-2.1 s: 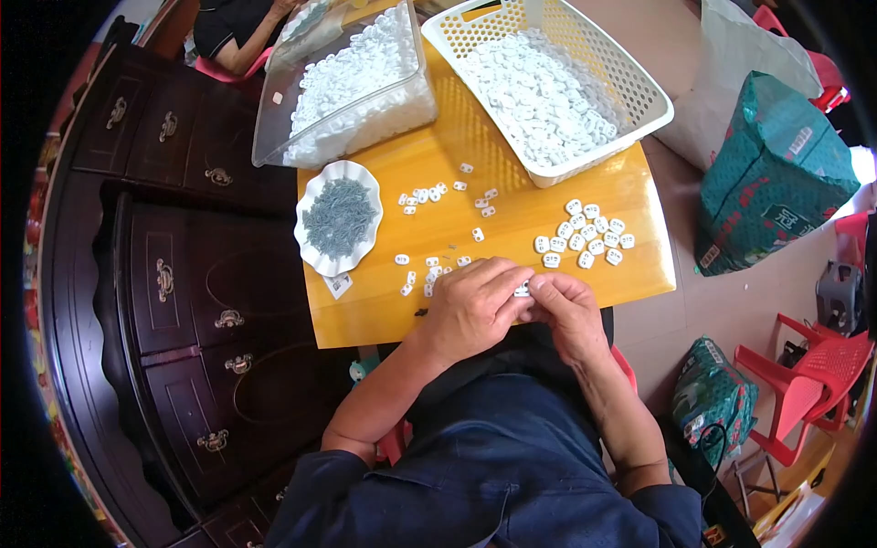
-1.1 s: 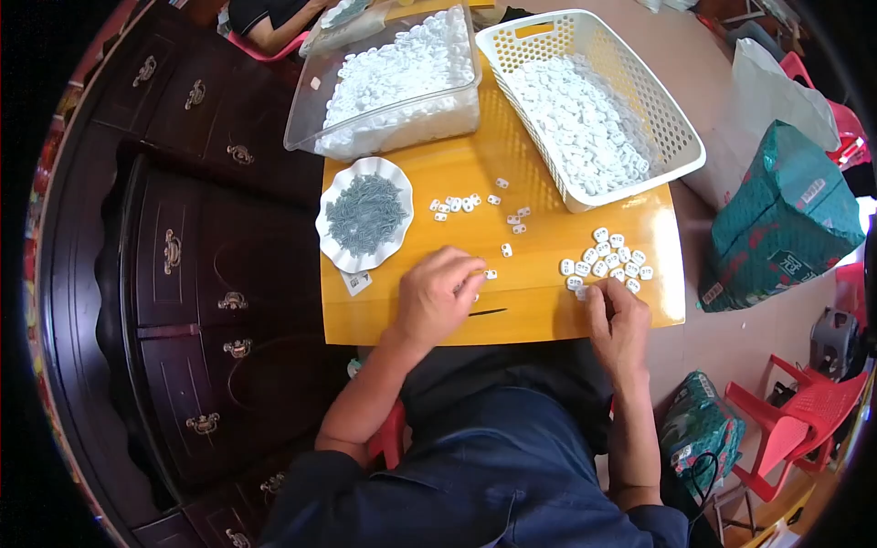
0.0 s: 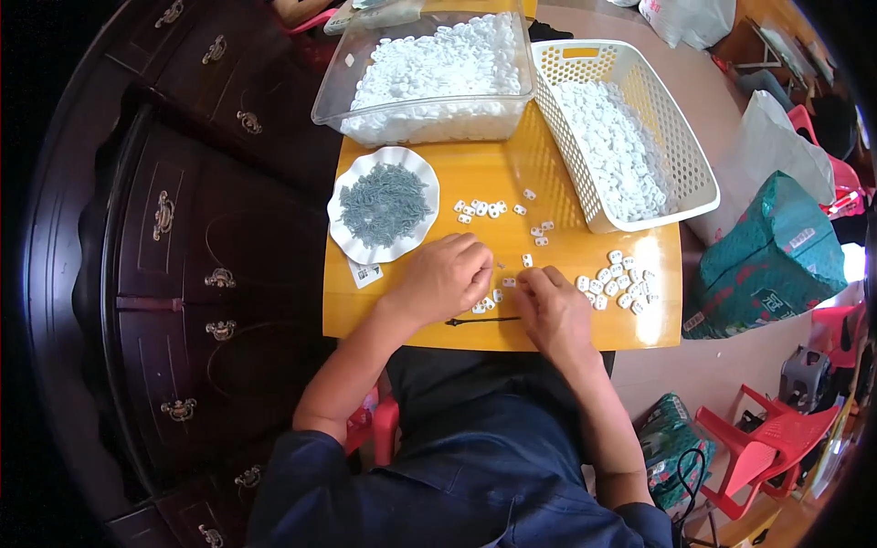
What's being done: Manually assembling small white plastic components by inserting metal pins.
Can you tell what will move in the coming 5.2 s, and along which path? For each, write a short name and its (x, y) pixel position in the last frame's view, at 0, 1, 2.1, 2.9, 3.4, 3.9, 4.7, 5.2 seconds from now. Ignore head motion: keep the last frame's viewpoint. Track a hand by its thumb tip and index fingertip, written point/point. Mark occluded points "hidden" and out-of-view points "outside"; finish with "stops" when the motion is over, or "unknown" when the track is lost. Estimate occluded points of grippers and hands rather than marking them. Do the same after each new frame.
small white plastic piece: (508, 282) (536, 307) hidden (541, 330) (549, 315) (553, 310) (546, 313) (542, 314)
thin metal pin: hidden (513, 317) hidden hidden (536, 320) (542, 310) (537, 313) (535, 314)
left hand: (483, 270)/(477, 268) (502, 313)/(509, 307) (533, 325)/(551, 307) (529, 329)/(530, 325) (525, 321)/(525, 317) (533, 311)/(531, 309) stops
right hand: (522, 292)/(526, 283) (535, 307)/(542, 307) (538, 324)/(530, 322) (538, 327)/(534, 328) (551, 312)/(548, 306) (552, 310)/(551, 307) (544, 313)/(543, 306) (539, 314)/(538, 309)

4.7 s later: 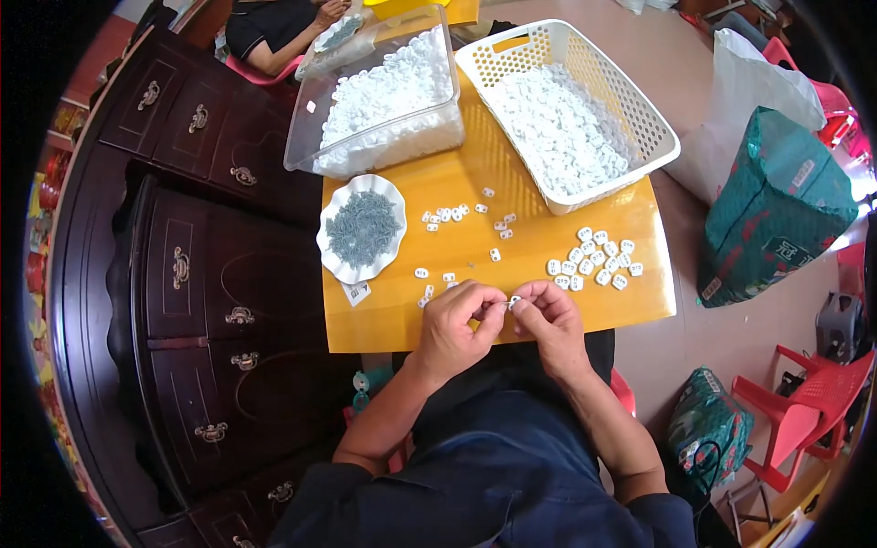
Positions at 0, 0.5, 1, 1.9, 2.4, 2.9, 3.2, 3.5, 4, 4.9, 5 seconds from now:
small white plastic piece: hidden hidden hidden (461, 221) (481, 260) (486, 287) (480, 282) (487, 283) (494, 291) (505, 298) (505, 298)
left hand: (499, 303)/(497, 301) (501, 305)/(499, 302) (487, 289)/(487, 274) (459, 225)/(451, 222) (482, 269)/(485, 254) (487, 294)/(491, 281) (485, 290)/(489, 278) (487, 288)/(491, 278) (492, 301)/(495, 280) (501, 307)/(509, 288) (502, 306)/(509, 287)

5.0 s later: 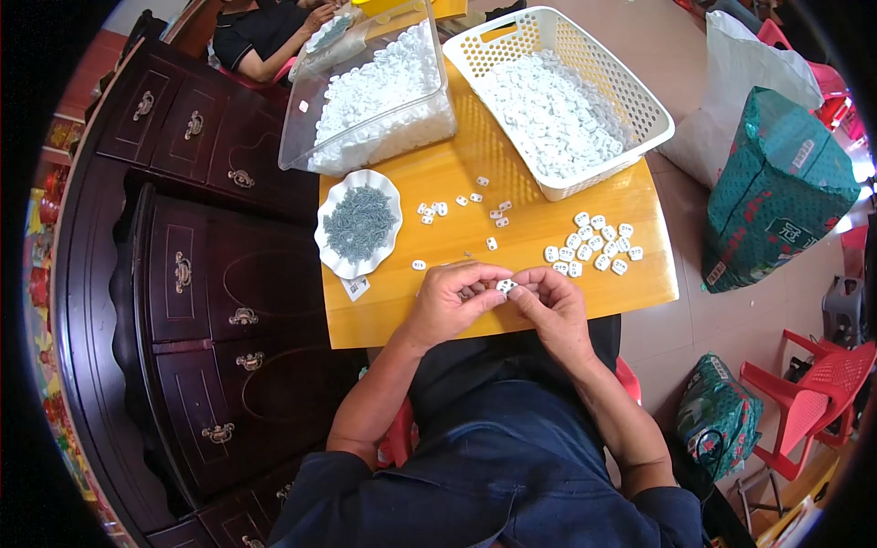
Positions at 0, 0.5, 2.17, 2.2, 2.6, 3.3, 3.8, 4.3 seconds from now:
small white plastic piece: (510, 286) (513, 286) (511, 290) (511, 290) (509, 297) hidden hidden (584, 282)
small white plastic piece: (503, 286) (509, 286) (510, 291) (510, 291) (508, 298) hidden hidden (584, 282)
left hand: (500, 295)/(507, 275) (522, 302)/(522, 265) (515, 298)/(515, 280) (515, 298)/(515, 280) (511, 303)/(509, 285) (469, 260)/(467, 255) (479, 268)/(474, 265) (479, 303)/(475, 296)
right hand: (514, 288)/(511, 283) (520, 282)/(512, 287) (523, 284)/(512, 296) (523, 284)/(512, 295) (521, 288)/(513, 298) (590, 266)/(599, 273) (555, 275)/(559, 279) (493, 295)/(490, 310)

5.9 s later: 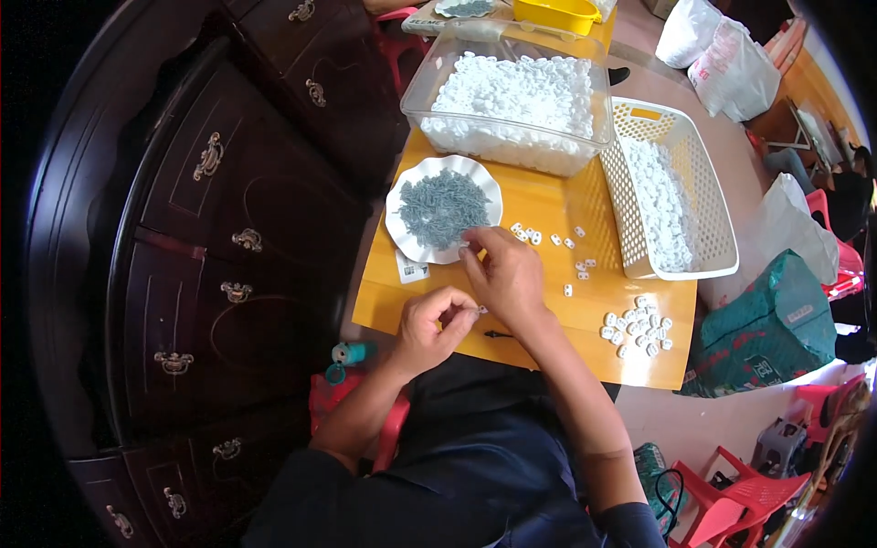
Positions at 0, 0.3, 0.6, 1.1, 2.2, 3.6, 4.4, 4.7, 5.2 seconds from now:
small white plastic piece: (567, 289) hidden hidden hidden (553, 336) (562, 328) (572, 328) stops
thin metal pin: hidden (466, 316) (486, 325) (500, 322) (548, 332) (555, 324) (566, 324) stops
left hand: (470, 309)/(468, 311) (471, 320)/(468, 319) (490, 328)/(487, 328) (502, 327)/(499, 325) (541, 331)/(540, 326) (536, 310)/(540, 298) (528, 245)/(528, 235) (529, 246)/(529, 240) (534, 246)/(541, 242)
right hand: (474, 253)/(475, 243) (543, 265)/(544, 253) (577, 286)/(581, 282) (563, 297)/(573, 294) (557, 336)/(561, 332) (566, 328)/(568, 326) (577, 327)/(574, 323) stops

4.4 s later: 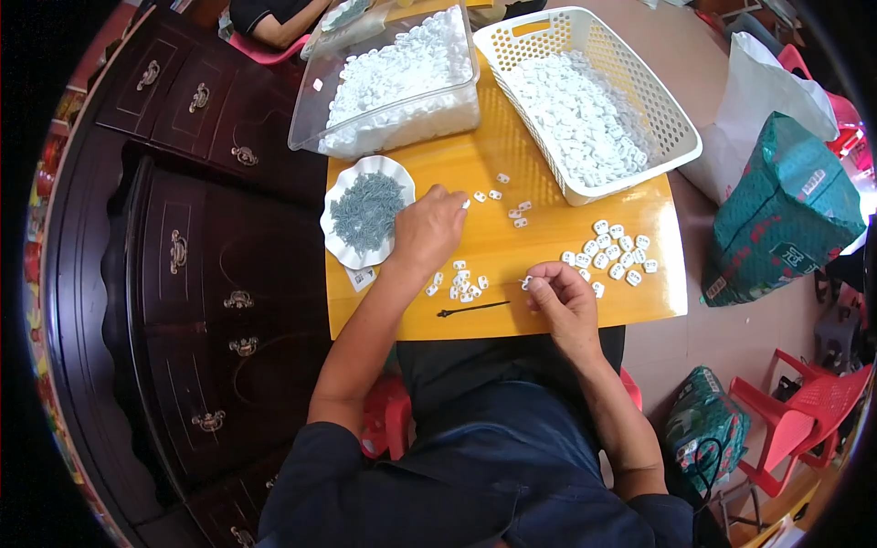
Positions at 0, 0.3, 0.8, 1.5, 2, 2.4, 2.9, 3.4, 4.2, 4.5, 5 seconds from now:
small white plastic piece: hidden hidden (460, 211) (507, 274) (512, 279) (514, 279) (514, 279) (515, 279) (525, 282) stops
left hand: (463, 212)/(460, 203) (463, 214)/(461, 208) (454, 214)/(463, 207) (500, 270)/(511, 261) (503, 278)/(512, 267) (505, 278)/(515, 267) (506, 277)/(516, 268) (507, 278)/(517, 269) (532, 302)/(532, 268) (528, 295)/(530, 270) (525, 295)/(530, 272)

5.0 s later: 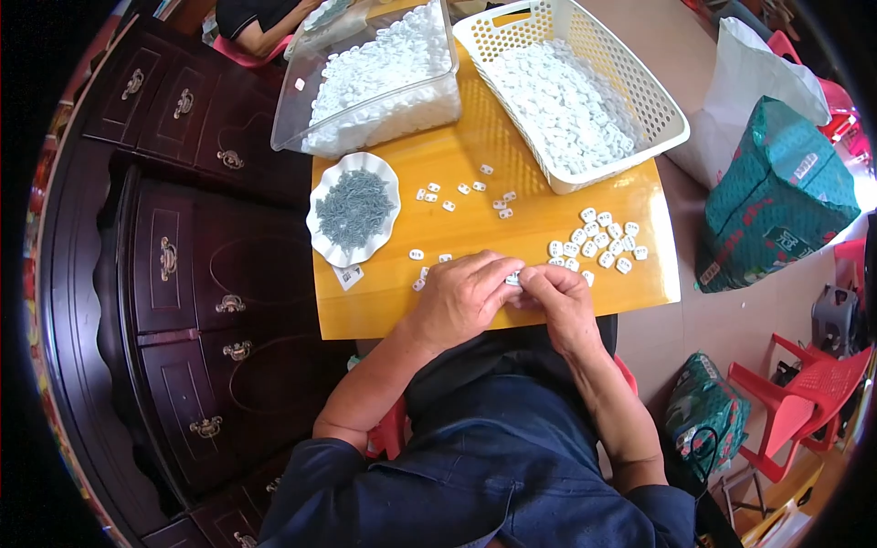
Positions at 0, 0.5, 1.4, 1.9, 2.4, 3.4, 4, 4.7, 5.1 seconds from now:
small white plastic piece: hidden hidden hidden hidden (460, 325) (486, 311) (486, 314) (491, 301) (494, 293)
small white plastic piece: hidden hidden hidden hidden hidden hidden hidden (439, 289) (469, 277)
left hand: (512, 288)/(516, 264) (494, 294)/(493, 269) (422, 285)/(417, 281) (444, 313)/(436, 308) (448, 324)/(442, 313) (353, 272)/(351, 262) (352, 270)/(348, 267) (431, 289)/(431, 283) (464, 292)/(460, 277)
right hand: (526, 271)/(512, 280) (534, 276)/(525, 286) (579, 240)/(586, 242) (464, 301)/(453, 326) (469, 322)/(466, 328) (487, 311)/(485, 312) (486, 309)/(484, 314) (493, 300)/(490, 301) (495, 296)/(491, 293)

